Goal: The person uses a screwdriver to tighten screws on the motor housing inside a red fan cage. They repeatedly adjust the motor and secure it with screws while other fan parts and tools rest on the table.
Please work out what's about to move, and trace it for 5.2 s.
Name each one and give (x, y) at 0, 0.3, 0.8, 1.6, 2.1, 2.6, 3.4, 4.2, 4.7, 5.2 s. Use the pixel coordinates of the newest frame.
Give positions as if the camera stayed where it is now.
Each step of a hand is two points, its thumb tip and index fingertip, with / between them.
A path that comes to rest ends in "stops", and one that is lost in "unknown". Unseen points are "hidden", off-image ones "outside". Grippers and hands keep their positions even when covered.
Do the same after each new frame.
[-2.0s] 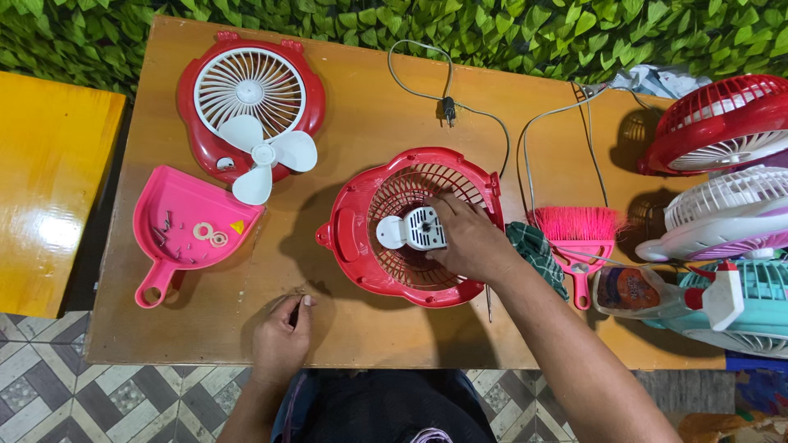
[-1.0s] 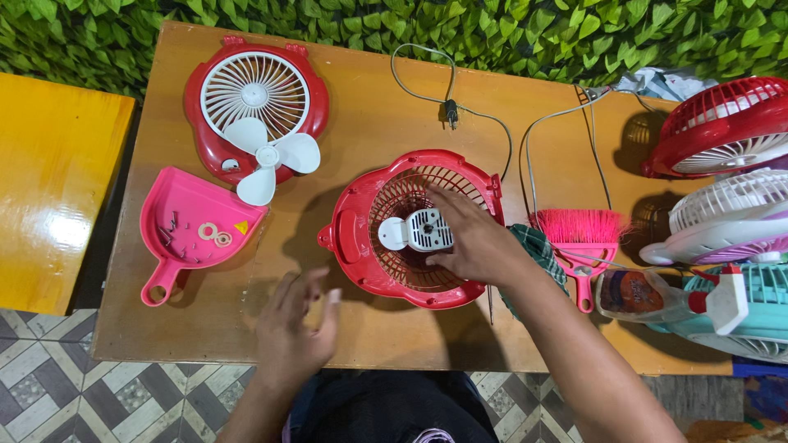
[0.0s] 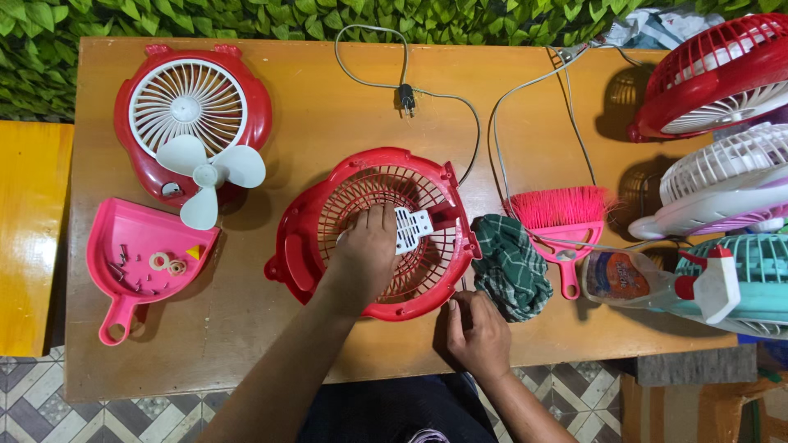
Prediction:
white motor housing: (394, 233) (391, 231) (390, 234) (391, 239) (388, 236) (390, 234) (374, 224) (366, 226) (368, 230) (377, 235)
left hand: (398, 257)/(388, 206) (396, 256)/(381, 208) (393, 261)/(378, 214) (383, 266)/(374, 219) (386, 261)/(369, 222) (382, 261)/(371, 222) (380, 257)/(353, 201) (377, 259)/(344, 202) (380, 261)/(344, 205) (381, 264)/(357, 207)
right hand: (452, 302)/(458, 299) (448, 302)/(454, 301) (457, 288)/(469, 278) (484, 267)/(491, 264) (446, 221)/(450, 211) (444, 222)/(448, 217) (453, 224)/(451, 219) (419, 213)/(384, 153) (415, 199)/(371, 150) (414, 200)/(369, 151)

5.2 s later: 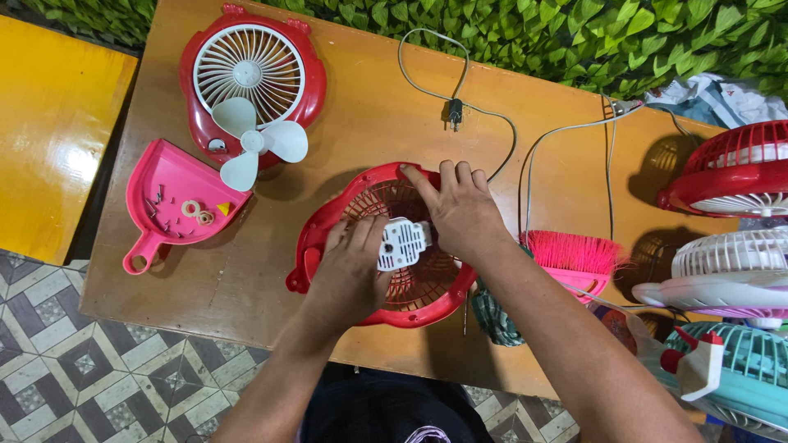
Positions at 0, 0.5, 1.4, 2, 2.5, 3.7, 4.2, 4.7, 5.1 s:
left hand: (392, 274)/(383, 216) (399, 269)/(390, 217) (393, 269)/(390, 217) (390, 266)/(388, 206) (399, 273)/(391, 214) (397, 269)/(394, 220) (382, 253)/(381, 226) (357, 263)/(358, 242) (358, 260)/(359, 244)
right hand: (440, 219)/(408, 162) (449, 205)/(402, 162) (443, 197)/(399, 161) (453, 233)/(400, 169) (444, 236)/(405, 166) (438, 241)/(436, 234) (435, 241)/(435, 233) (442, 250)/(434, 230) (443, 250)/(433, 227)

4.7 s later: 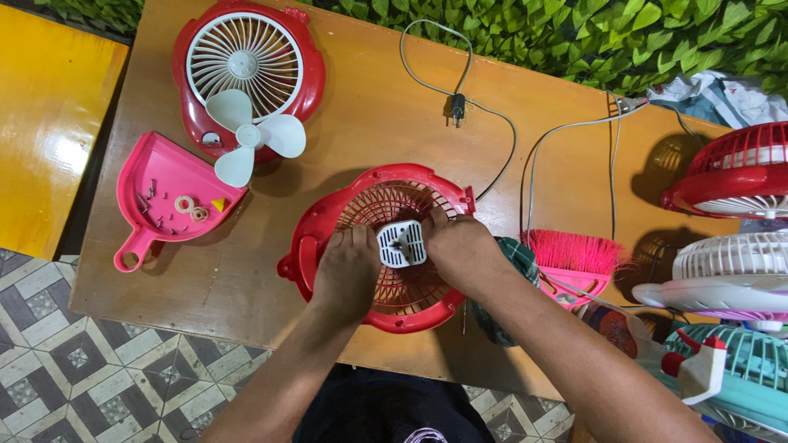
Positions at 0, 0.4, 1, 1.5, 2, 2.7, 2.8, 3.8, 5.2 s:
white motor housing: (400, 244) (401, 244) (402, 245) (404, 248) (402, 251) (409, 245) (410, 245) (407, 246) (385, 214)
yellow and black screwdriver: (464, 320) (464, 320) (464, 320) (464, 320) (464, 320) hidden hidden hidden (468, 233)
left hand: (361, 264)/(361, 243) (361, 261)/(362, 245) (366, 262)/(369, 241) (366, 265)/(366, 235) (416, 282)/(392, 222) (404, 270)/(400, 227) (405, 269)/(399, 227) (412, 268)/(397, 225) (402, 230)/(366, 203)
right hand: (446, 251)/(439, 232) (447, 252)/(438, 229) (446, 249)/(436, 228) (436, 259)/(429, 221) (473, 312)/(480, 307) (464, 310)/(474, 303) (464, 310)/(475, 302) (461, 302)/(477, 294) (456, 239)/(461, 229)

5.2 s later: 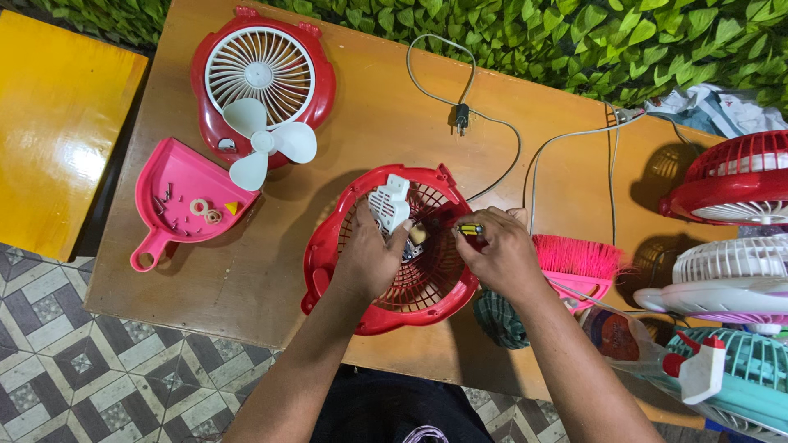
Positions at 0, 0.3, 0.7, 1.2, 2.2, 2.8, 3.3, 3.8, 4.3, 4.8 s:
white motor housing: (389, 212) (390, 211) (407, 233) (420, 233) (422, 233) (417, 236) (414, 236) (413, 235) (410, 234) (417, 232)
yellow and black screwdriver: (468, 230) (472, 245) (475, 250) (479, 248) (498, 252) (547, 336) (514, 333) (482, 330) (450, 327) (455, 322)
left hand: (405, 226)/(371, 201) (407, 228)/(370, 197) (416, 255)/(392, 206) (422, 256)/(403, 211) (422, 258)/(404, 210) (424, 258)/(404, 214) (422, 258)/(397, 210) (420, 260)/(399, 209) (419, 256)/(394, 213) (417, 259)/(391, 210)
right hand: (456, 235)/(461, 225) (463, 251)/(465, 241) (460, 251)/(464, 238) (465, 248)/(467, 237) (481, 252)/(485, 246) (528, 318)/(533, 312) (447, 334)/(454, 299) (434, 340)/(447, 304) (442, 345)/(455, 308) (460, 335)/(478, 305)

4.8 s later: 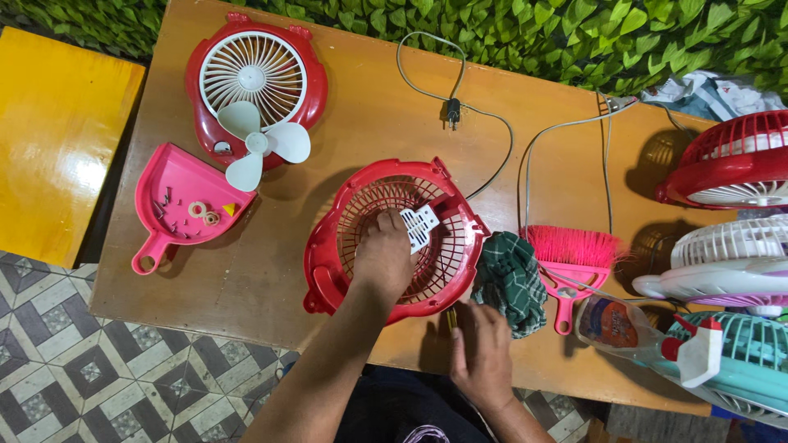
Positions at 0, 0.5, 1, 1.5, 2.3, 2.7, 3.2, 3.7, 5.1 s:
white motor housing: (411, 230) (392, 237) (388, 238) (386, 238) (387, 237) (384, 238) (396, 234) stops
left hand: (412, 258)/(385, 209) (300, 278)/(265, 254) (315, 280)/(329, 282) (311, 275)/(323, 279) (306, 262)/(320, 274) (302, 252)/(311, 261) (230, 290)/(244, 293) (144, 226)/(140, 221) (143, 235)/(128, 234)
right hand: (457, 330)/(474, 300) (408, 262)/(399, 206) (399, 259)/(383, 213) (396, 260)/(381, 211) (400, 262)/(381, 205) (397, 271)/(381, 197) (416, 314)/(425, 300) (441, 322)/(451, 327) (443, 323)/(459, 322)

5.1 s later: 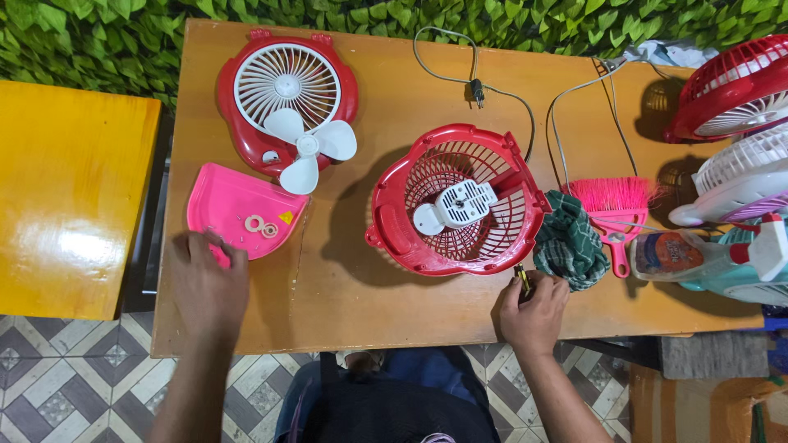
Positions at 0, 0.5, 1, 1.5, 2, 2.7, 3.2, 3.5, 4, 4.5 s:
yellow and black screwdriver: (523, 281) (588, 299) (570, 275) (555, 255) (559, 245) (557, 240) (558, 223) (564, 203) (552, 199) (530, 189)
small screw: hidden hidden (439, 289) (458, 268) (461, 260) (464, 255) (476, 247) hidden hidden hidden
left hand: (227, 246)/(215, 245) (330, 310)/(332, 295) (434, 297)/(438, 289) (456, 276)/(457, 270) (459, 265)/(460, 262) (462, 261)/(462, 258) (474, 249)/(473, 247) (486, 219)/(485, 213) (486, 220)/(483, 209) (473, 212)/(474, 205)
right hand: (516, 279)/(531, 275) (588, 302)/(589, 290) (592, 272)/(571, 268) (572, 250)/(550, 249) (573, 240)/(552, 240) (568, 234)/(548, 235) (549, 223)/(530, 224) (552, 201)/(533, 206) (543, 196)/(529, 199) (523, 189)/(515, 195)

